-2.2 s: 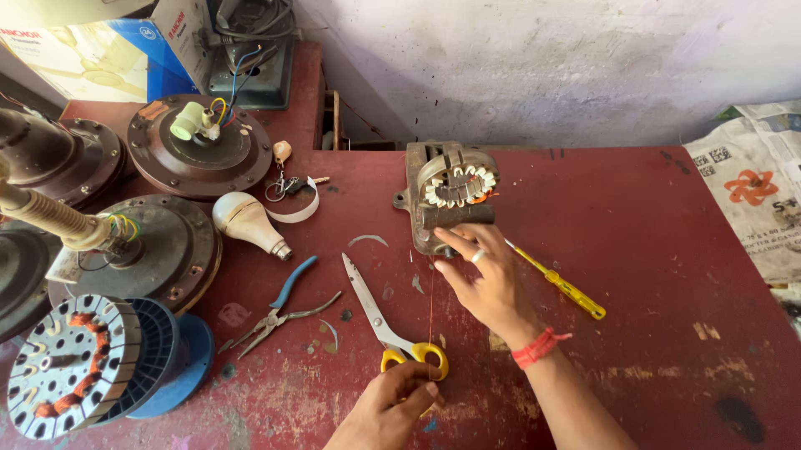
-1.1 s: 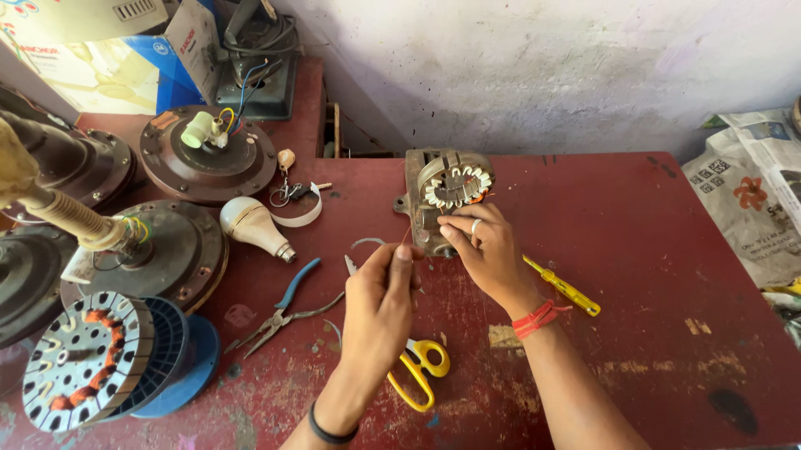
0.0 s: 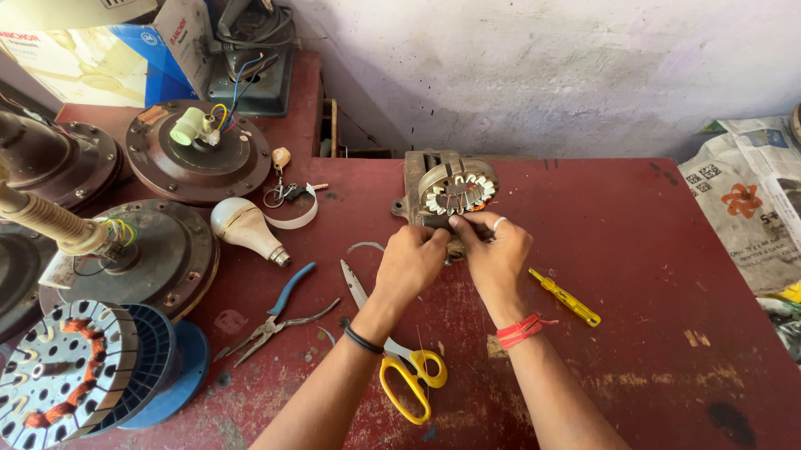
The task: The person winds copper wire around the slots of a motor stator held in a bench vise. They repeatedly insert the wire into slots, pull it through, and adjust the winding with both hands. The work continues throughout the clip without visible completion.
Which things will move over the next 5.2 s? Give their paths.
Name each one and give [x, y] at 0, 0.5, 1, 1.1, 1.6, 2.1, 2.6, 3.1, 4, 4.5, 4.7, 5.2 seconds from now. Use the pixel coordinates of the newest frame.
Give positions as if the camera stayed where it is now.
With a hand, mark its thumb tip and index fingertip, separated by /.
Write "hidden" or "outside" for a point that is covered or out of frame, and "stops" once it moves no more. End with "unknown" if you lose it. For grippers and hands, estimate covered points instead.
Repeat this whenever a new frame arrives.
thin copper wire: [448, 225] [418, 307] [415, 311] [414, 314] [417, 320] [418, 320] [417, 319] [404, 323] [412, 258] [409, 296] [415, 295] [413, 291]
left hand: [441, 229]/[436, 253] [446, 216]/[436, 245] [440, 217]/[432, 247] [442, 220]/[435, 249] [445, 223]/[447, 255] [443, 218]/[438, 259] [445, 219]/[442, 253] [452, 224]/[445, 247] [413, 231]/[411, 231] [412, 194]/[435, 172] [406, 177]/[443, 167] [422, 157]/[439, 183]
right hand: [456, 219]/[464, 216] [459, 219]/[466, 212] [455, 225]/[452, 195] [448, 211]/[450, 187] [445, 196]/[452, 186] [461, 219]/[466, 207] [440, 257]/[445, 255] [457, 243]/[454, 242] [447, 234]/[444, 237] [450, 227]/[445, 240] [452, 224]/[450, 239] [443, 223]/[442, 236]

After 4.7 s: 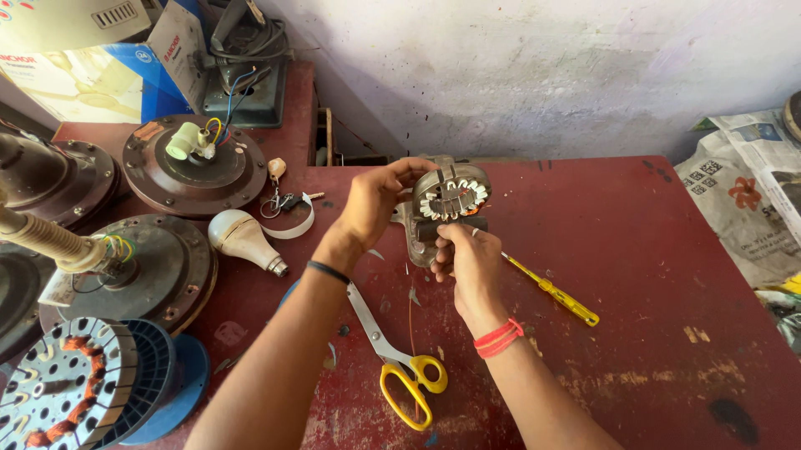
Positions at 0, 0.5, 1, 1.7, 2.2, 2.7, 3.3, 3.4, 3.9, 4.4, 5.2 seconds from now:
thin copper wire: [411, 300] [409, 296] [402, 288] [429, 256] [425, 266] [426, 262] [443, 270] [444, 270] [444, 273] [442, 230] [443, 227]
left hand: [398, 183]/[434, 171] [413, 162]/[431, 188] [417, 172]/[437, 185] [454, 225]/[436, 196] [458, 224]/[444, 200] [454, 228]/[445, 202] [451, 228]/[442, 193] [450, 226]/[441, 189] [445, 225]/[435, 198] [438, 221]/[437, 197] [436, 223]/[430, 195]
right hand: [445, 228]/[444, 243] [436, 227]/[436, 240] [435, 235]/[436, 252] [431, 255]/[432, 271] [425, 267]/[424, 282] [425, 265]/[424, 279] [441, 282]/[441, 294] [440, 282]/[440, 294] [439, 283]/[439, 294] [454, 230]/[487, 164] [452, 221]/[454, 182]

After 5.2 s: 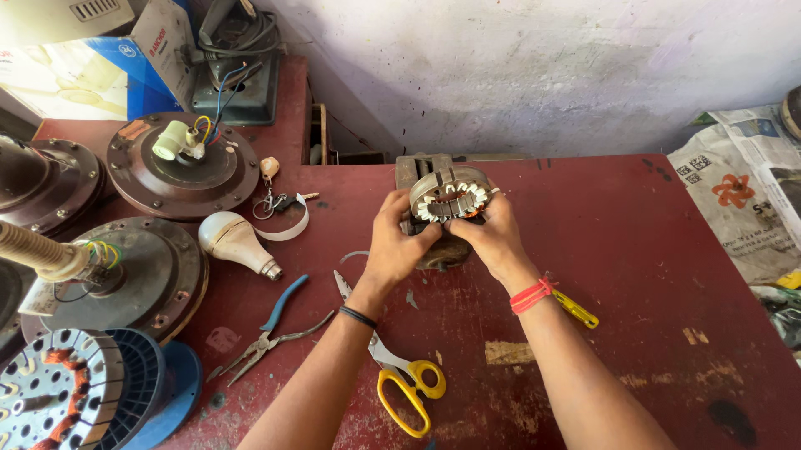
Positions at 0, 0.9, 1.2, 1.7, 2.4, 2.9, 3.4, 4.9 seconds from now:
thin copper wire: [442, 229] [444, 228] [445, 228] [425, 249] [406, 279] [403, 282] [404, 274] [462, 270]
left hand: [434, 224]/[429, 195] [437, 225]/[428, 190] [437, 225]/[424, 191] [432, 243]/[403, 205] [410, 311]/[415, 318] [406, 362]/[406, 360] [397, 304]/[357, 228] [443, 227]/[436, 194]
right hand: [451, 222]/[453, 182] [452, 225]/[463, 183] [454, 225]/[461, 185] [454, 224]/[457, 186] [443, 225]/[451, 190] [442, 225]/[449, 196] [454, 231]/[455, 190] [468, 286]/[467, 276]

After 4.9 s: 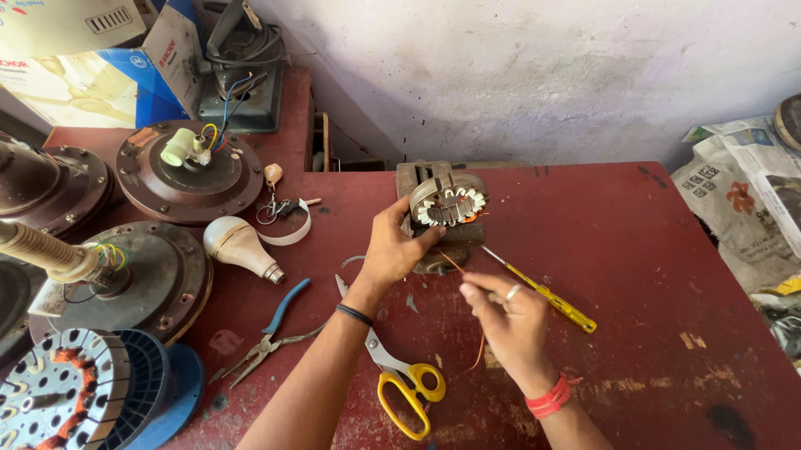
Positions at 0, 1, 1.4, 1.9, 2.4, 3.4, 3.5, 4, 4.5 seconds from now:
thin copper wire: [461, 271] [466, 318] [483, 346] [521, 291] [519, 305] [444, 243] [442, 247] [445, 231] [442, 232]
left hand: [442, 230]/[435, 197] [441, 226]/[433, 199] [441, 228]/[434, 200] [445, 236]/[435, 194] [435, 246]/[432, 265] [399, 252]/[401, 288] [427, 252]/[429, 276] [431, 221]/[429, 245] [424, 226]/[422, 235]
right hand: [466, 287]/[465, 277] [461, 287]/[466, 277] [494, 335]/[484, 334] [473, 318]/[464, 304] [452, 258]/[450, 233] [456, 234]/[460, 233] [455, 233]/[458, 232] [450, 246]/[455, 224] [456, 239]/[461, 223]

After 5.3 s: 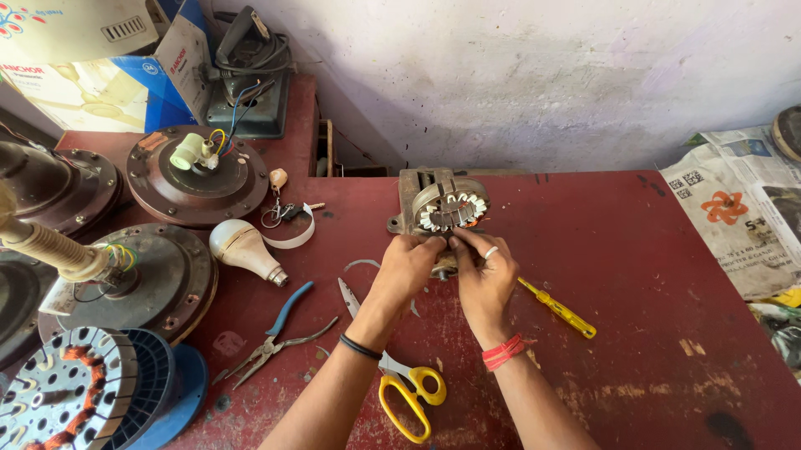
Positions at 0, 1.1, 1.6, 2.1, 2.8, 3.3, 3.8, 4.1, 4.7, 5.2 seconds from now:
thin copper wire: [448, 239] [451, 232] [454, 231] [444, 239] [445, 251] [442, 256] [440, 258] stops
left hand: [439, 236]/[445, 254] [409, 203]/[440, 201] [413, 181]/[427, 196] [416, 181]/[434, 193] [422, 183]/[439, 198] [411, 202]/[435, 200] [454, 233]/[435, 211] [445, 236]/[431, 207] [445, 238]/[435, 195] [447, 236]/[438, 206]
right hand: [456, 241]/[458, 228] [454, 234]/[461, 230] [456, 230]/[464, 232] [448, 241]/[455, 242] [450, 254]/[448, 243] [444, 260]/[444, 248] [442, 264]/[444, 255] [442, 270]/[441, 261] stops

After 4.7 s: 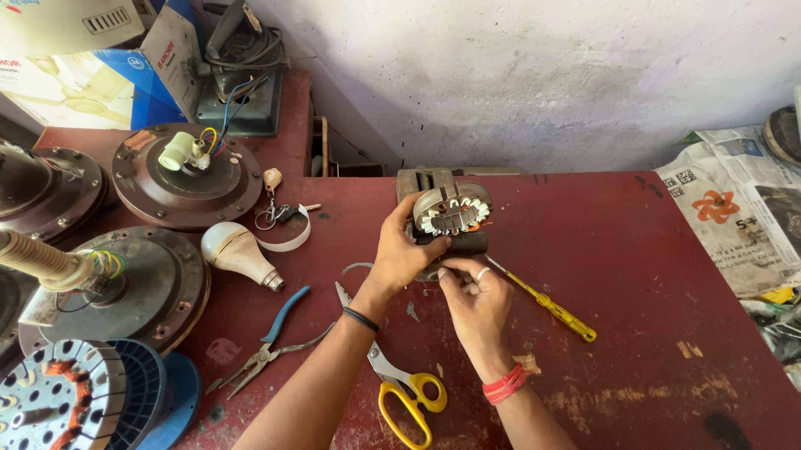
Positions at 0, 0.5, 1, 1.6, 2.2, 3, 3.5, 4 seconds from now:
thin copper wire: [439, 265] [441, 267] [444, 275] [443, 285] [438, 290] [435, 289] [438, 292] [449, 239]
right hand: [443, 273]/[443, 264] [445, 273]/[444, 266] [451, 286]/[450, 276] [448, 301]/[448, 288] [444, 306]/[442, 294] [441, 307]/[438, 297] [445, 317]/[442, 306] [460, 231]/[489, 203]

